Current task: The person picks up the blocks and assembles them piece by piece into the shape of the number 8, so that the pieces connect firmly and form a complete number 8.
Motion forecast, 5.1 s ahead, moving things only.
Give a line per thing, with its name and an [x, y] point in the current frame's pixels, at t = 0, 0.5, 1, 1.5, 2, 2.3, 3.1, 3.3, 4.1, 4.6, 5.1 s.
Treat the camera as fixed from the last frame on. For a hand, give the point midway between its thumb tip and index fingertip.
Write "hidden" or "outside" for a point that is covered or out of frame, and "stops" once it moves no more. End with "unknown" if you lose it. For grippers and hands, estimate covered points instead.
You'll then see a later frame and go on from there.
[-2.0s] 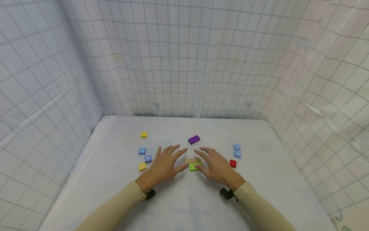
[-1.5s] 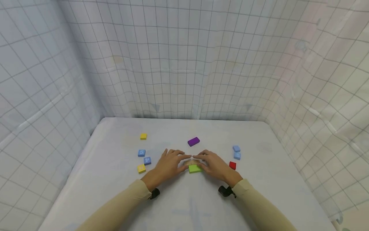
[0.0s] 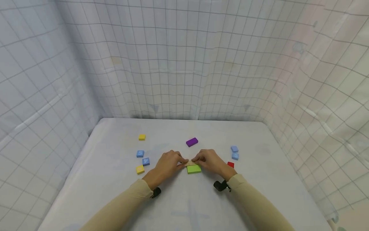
small blue square block: [146, 162] [146, 162] [146, 162] [146, 162] [146, 162] [146, 162] [146, 162] [146, 162] [148, 160] [155, 159] [162, 159]
left hand: [180, 163] [180, 162] [180, 161] [179, 161] [180, 161] [179, 160] [153, 155] [148, 160] [148, 161] [153, 160] [160, 160]

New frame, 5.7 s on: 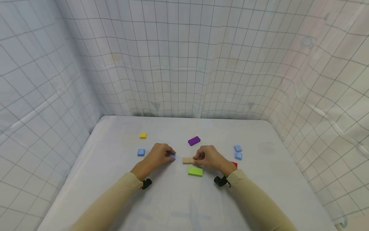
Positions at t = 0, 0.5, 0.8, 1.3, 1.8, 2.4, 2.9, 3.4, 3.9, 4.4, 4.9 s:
small blue square block: [172, 157] [177, 155] [179, 155] stops
left hand: [169, 157] [173, 155] [174, 155] stops

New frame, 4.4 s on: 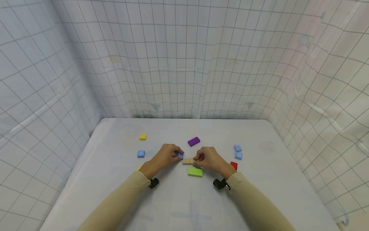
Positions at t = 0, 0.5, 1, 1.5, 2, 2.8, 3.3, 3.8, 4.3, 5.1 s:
small yellow square block: [139, 168] [139, 168] [139, 168] [139, 168] [140, 169] [141, 169] [141, 170] [144, 170] [154, 169] [166, 167]
left hand: [176, 156] [177, 155] [174, 154] [159, 155] [144, 167] [139, 171] [139, 171] [141, 171] [151, 171] [162, 169]

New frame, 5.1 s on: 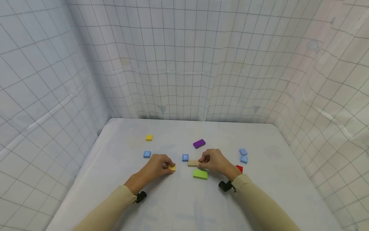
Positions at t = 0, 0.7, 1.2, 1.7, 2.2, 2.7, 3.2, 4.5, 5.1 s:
small yellow square block: [172, 168] [178, 168] [182, 168] [184, 169] stops
left hand: [168, 169] [174, 169] [177, 169] stops
right hand: [194, 165] [194, 165] [193, 165] [193, 165] [194, 165] [193, 164] [193, 164] [217, 166] [224, 176]

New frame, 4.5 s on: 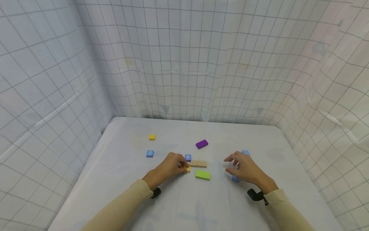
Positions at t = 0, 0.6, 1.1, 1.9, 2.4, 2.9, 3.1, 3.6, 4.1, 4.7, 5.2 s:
small blue square block: [235, 178] [235, 178] [236, 177] [232, 175] [225, 169] [220, 166] [217, 164] [213, 162] [210, 161] stops
right hand: [219, 167] [227, 177] [226, 178] [224, 177] [218, 173] [213, 168] [211, 167] [206, 164] stops

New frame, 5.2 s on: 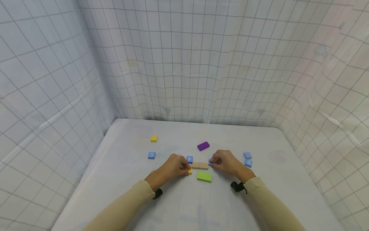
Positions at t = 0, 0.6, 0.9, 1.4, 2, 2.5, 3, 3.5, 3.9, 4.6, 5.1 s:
right hand: [205, 164] [204, 164] [204, 164] [203, 163] [203, 163] [203, 163] [206, 162] [214, 163] [223, 162] [236, 168] [235, 174]

